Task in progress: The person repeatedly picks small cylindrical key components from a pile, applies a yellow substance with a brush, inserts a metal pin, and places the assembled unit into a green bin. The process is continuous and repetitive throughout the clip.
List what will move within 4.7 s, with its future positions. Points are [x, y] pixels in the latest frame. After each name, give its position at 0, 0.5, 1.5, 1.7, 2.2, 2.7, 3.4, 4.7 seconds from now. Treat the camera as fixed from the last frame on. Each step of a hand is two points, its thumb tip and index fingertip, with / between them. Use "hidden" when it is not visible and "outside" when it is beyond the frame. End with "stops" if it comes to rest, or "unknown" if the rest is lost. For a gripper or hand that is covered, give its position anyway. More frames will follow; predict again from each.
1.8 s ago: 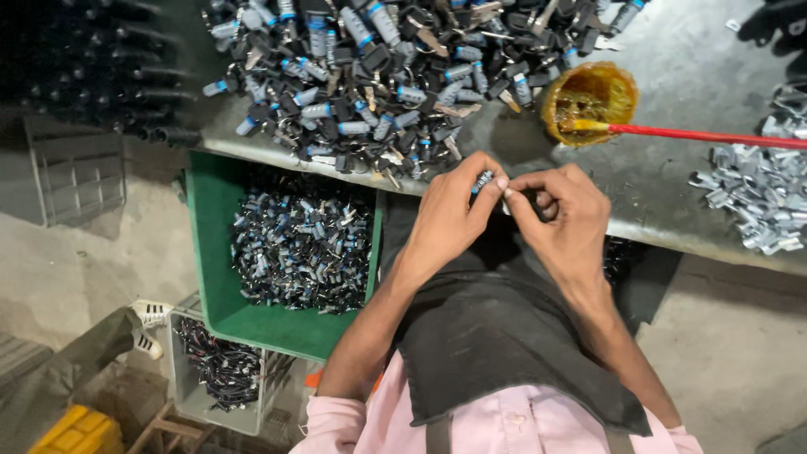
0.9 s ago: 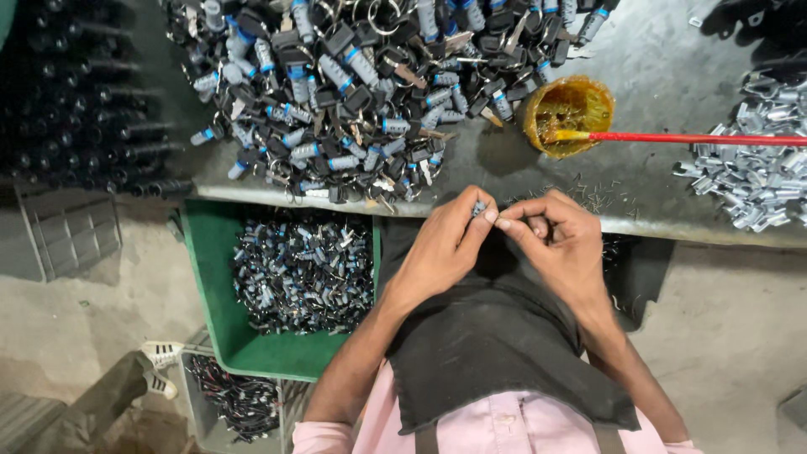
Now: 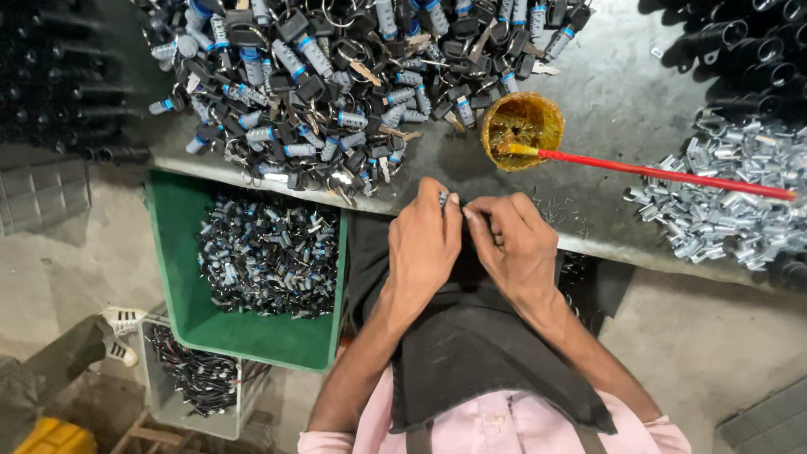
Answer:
red-handled brush: [649, 172] [649, 172] [640, 197] [620, 217] [616, 189] [616, 189] [616, 189] [632, 211]
grey lock cylinder with key: [444, 199] [449, 233] [455, 174] [454, 178] [312, 278] hidden hidden hidden
grey lock cylinder with key: hidden hidden hidden hidden hidden [391, 146] [422, 239] [456, 172]
left hand: [455, 197]/[443, 201] [446, 237]/[456, 214] [438, 177]/[451, 169] [434, 180]/[450, 174] [326, 278]/[336, 257] [399, 157]/[385, 148] [416, 246]/[422, 222] [434, 175]/[452, 168]
right hand: [471, 214]/[476, 207] [471, 245]/[479, 235] [644, 192]/[646, 182] [635, 215]/[634, 208] [452, 248]/[451, 214] [400, 217]/[399, 190] [443, 255]/[455, 247] [635, 202]/[633, 194]

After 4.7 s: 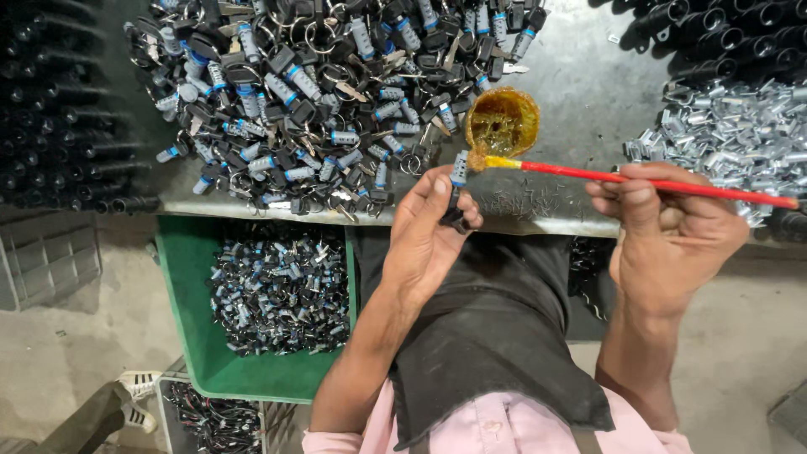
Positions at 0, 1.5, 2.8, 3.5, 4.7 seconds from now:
red-handled brush: [637, 182] [623, 155] [630, 164] [621, 136] [621, 136]
grey lock cylinder with key: hidden [449, 238] [398, 283] hidden hidden
grey lock cylinder with key: hidden hidden hidden [354, 215] [461, 232]
left hand: [438, 184]/[455, 175] [440, 251]/[451, 234] [404, 279]/[407, 265] [368, 219]/[359, 209] [449, 240]/[460, 230]
right hand: [638, 172]/[634, 165] [463, 250]/[471, 241] [607, 156]/[610, 142] [453, 233]/[440, 212] [470, 245]/[478, 236]

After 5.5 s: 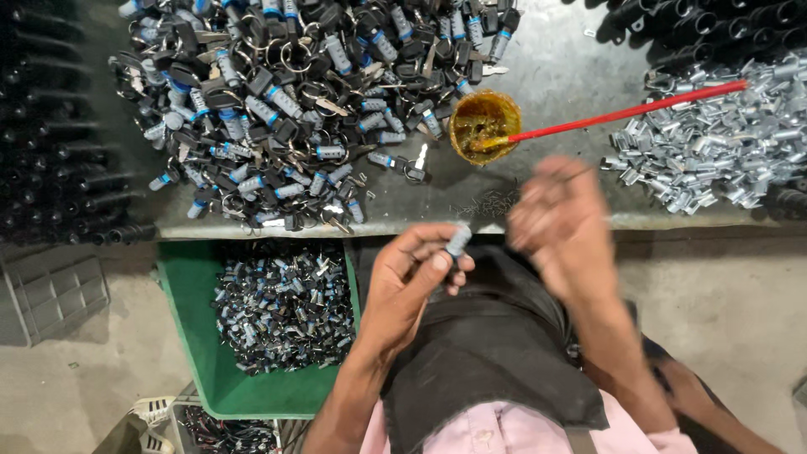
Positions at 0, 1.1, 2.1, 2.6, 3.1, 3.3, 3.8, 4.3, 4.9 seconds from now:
red-handled brush: [613, 116] [613, 116] [613, 116] [613, 116] [599, 144] [614, 162] [595, 136] stops
grey lock cylinder with key: [385, 160] [385, 160] [442, 253] [452, 258] [445, 199] [445, 176] [366, 288] hidden hidden
grey lock cylinder with key: [356, 211] [356, 211] [356, 211] [356, 211] [356, 211] [356, 211] [356, 211] [356, 211] [397, 237]
left hand: [445, 259]/[456, 238] [314, 297]/[313, 286] [436, 260]/[449, 242] [442, 263]/[458, 248] [429, 209]/[437, 199] [427, 183]/[441, 175] [353, 288]/[382, 253] [368, 217]/[343, 213] [389, 233]/[405, 220]
right hand: [533, 216]/[546, 162] [469, 250]/[460, 222] [465, 258]/[470, 248] [467, 269]/[474, 261] [596, 144]/[606, 128] [630, 149]/[626, 143] [540, 201]/[536, 179] [441, 225]/[441, 195] [455, 238]/[450, 229]

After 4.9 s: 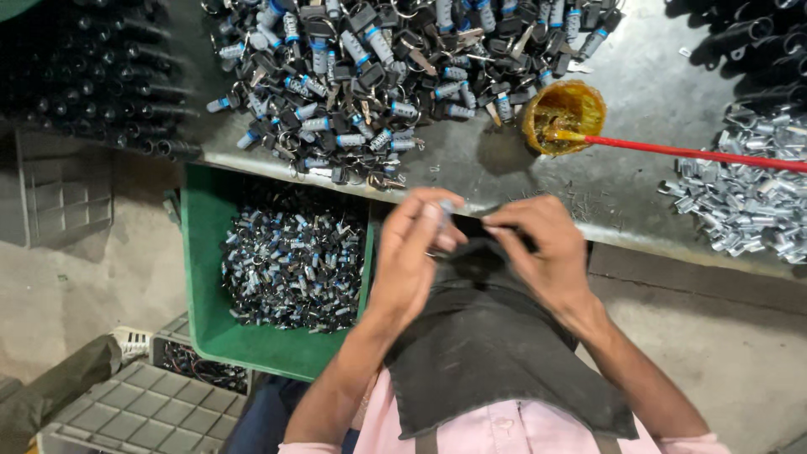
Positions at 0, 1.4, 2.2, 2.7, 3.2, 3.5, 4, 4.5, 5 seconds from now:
red-handled brush: [678, 151] [698, 193] [686, 156] [686, 156] [686, 156] [686, 156] [683, 159] [689, 168] [682, 164]
grey lock cylinder with key: [444, 214] [504, 166] hidden hidden hidden hidden hidden hidden hidden
grey lock cylinder with key: [402, 110] [402, 110] [402, 110] [385, 115] [484, 234] [493, 242] [503, 179] [497, 180] hidden
left hand: [438, 209]/[455, 200] [485, 171]/[499, 166] [382, 153]/[400, 121] [392, 124]/[383, 108] [476, 241]/[486, 225] [480, 247]/[493, 236] [489, 183]/[497, 177] [474, 188]/[495, 179] [337, 226]/[332, 218]
right hand: [496, 230]/[495, 220] [691, 181]/[687, 175] [508, 237]/[508, 212] [480, 226]/[477, 199] [497, 252]/[506, 242] [503, 253]/[513, 244] [674, 159]/[682, 151] [675, 172]/[678, 162] [507, 242]/[502, 216]

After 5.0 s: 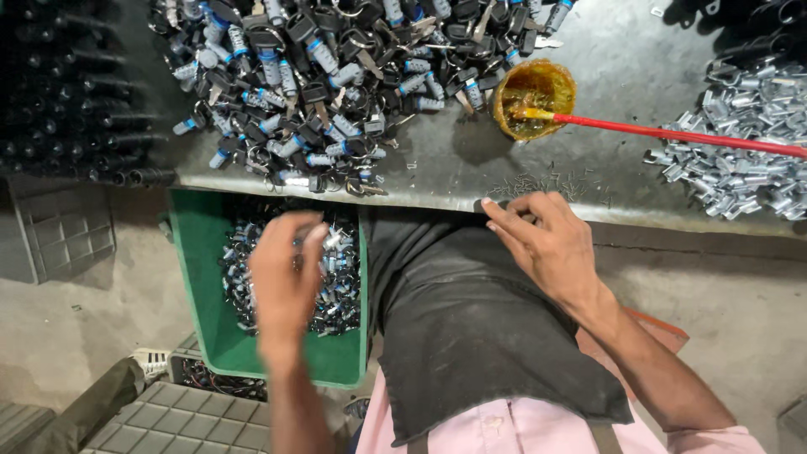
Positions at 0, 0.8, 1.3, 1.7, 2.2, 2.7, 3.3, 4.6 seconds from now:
red-handled brush: [663, 134] [663, 134] [663, 134] [663, 134] [686, 157] [666, 122] stops
grey lock cylinder with key: hidden [442, 170] [474, 217] [482, 236] [481, 148] [373, 283] hidden hidden
grey lock cylinder with key: hidden hidden [379, 172] [379, 172] [379, 172] [379, 172] [380, 185] [485, 227]
left hand: [320, 234]/[315, 227] [440, 180]/[433, 163] [466, 230]/[473, 211] [469, 235]/[486, 220] [460, 157]/[475, 150] [371, 277]/[371, 264] [389, 192]/[376, 175] [474, 237]/[488, 221]
right hand: [494, 230]/[486, 205] [514, 213]/[513, 206] [490, 230]/[499, 219] [506, 241]/[531, 199] [678, 152]/[678, 143] [551, 215]/[549, 188] [493, 221]/[467, 201] [496, 235]/[507, 227]

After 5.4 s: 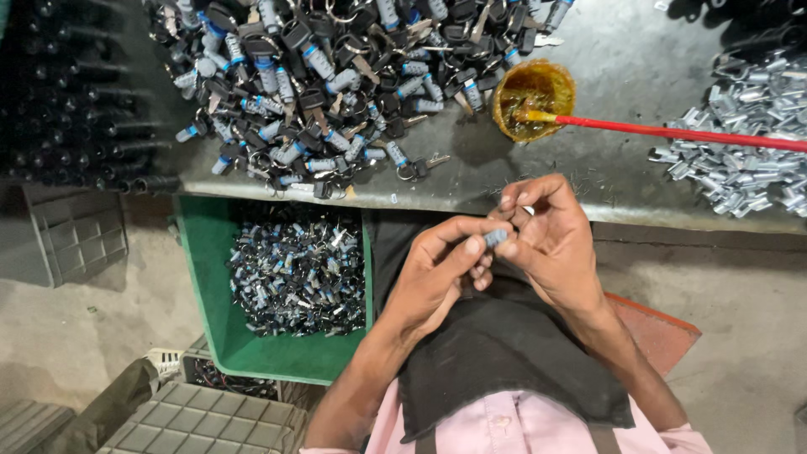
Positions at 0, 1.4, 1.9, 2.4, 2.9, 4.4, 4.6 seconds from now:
red-handled brush: [663, 131] [663, 131] [663, 131] [663, 131] [677, 108] [670, 118] [670, 118]
grey lock cylinder with key: [397, 156] [397, 156] [442, 210] [472, 228] [483, 170] hidden hidden
grey lock cylinder with key: hidden hidden hidden hidden hidden [397, 158] [463, 208]
left hand: [481, 239]/[504, 229] [403, 166]/[380, 171] [439, 218]/[446, 197] [463, 240]/[476, 220] [465, 178]/[476, 168] [395, 161]/[413, 150] [459, 217]/[477, 203]
right hand: [506, 246]/[531, 202] [487, 225]/[481, 197] [490, 233]/[493, 225] [485, 238]/[494, 225] [657, 105]/[662, 97] [498, 222]/[502, 212] [517, 217]/[524, 212]

